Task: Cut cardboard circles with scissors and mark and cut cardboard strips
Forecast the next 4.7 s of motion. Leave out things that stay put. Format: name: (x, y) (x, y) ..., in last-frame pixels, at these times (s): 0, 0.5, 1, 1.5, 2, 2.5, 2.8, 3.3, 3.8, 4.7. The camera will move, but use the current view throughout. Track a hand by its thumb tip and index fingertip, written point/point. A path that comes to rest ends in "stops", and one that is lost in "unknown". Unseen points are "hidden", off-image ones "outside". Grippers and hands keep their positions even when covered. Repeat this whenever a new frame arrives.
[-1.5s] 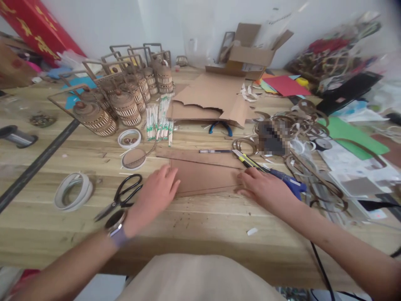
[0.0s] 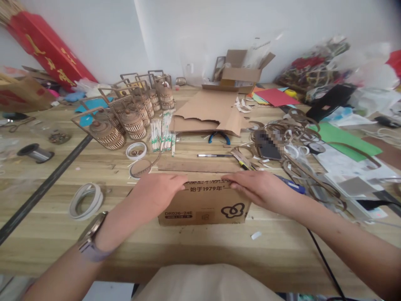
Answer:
rectangular cardboard piece with printed back: (204, 201) (207, 202) (216, 205) (197, 181) stops
yellow and black utility knife: (243, 162) (243, 162) (243, 162) (243, 162) (255, 174) (253, 178) (260, 191) (281, 218) (276, 212) (269, 199)
curled cardboard strip loop: (242, 152) (242, 152) (242, 152) (242, 152) (242, 152) (234, 166) (241, 166) stops
left hand: (177, 183)/(180, 187) (184, 195)/(181, 199) (188, 212)/(178, 215) (180, 204)/(194, 196) (181, 210)/(193, 206) (177, 209)/(193, 206) (177, 209)/(194, 206) (176, 209)/(192, 206) (177, 209)/(191, 206) (198, 206)/(191, 205)
right hand: (233, 182)/(221, 181) (247, 189)/(227, 185) (248, 197)/(238, 195) (226, 199)/(215, 195) (255, 178)/(259, 175) (254, 188)/(255, 183) (258, 202)/(259, 197) (284, 225)/(273, 227) (278, 218)/(274, 228) (268, 214)/(262, 200)

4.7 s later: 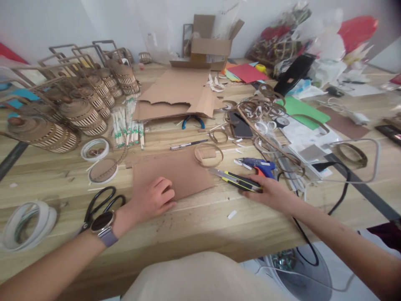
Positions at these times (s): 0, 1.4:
yellow and black utility knife: (240, 181) (226, 177)
left hand: (174, 199)/(168, 199) (188, 192)/(201, 183)
right hand: (241, 192)/(236, 180) (228, 181)/(217, 172)

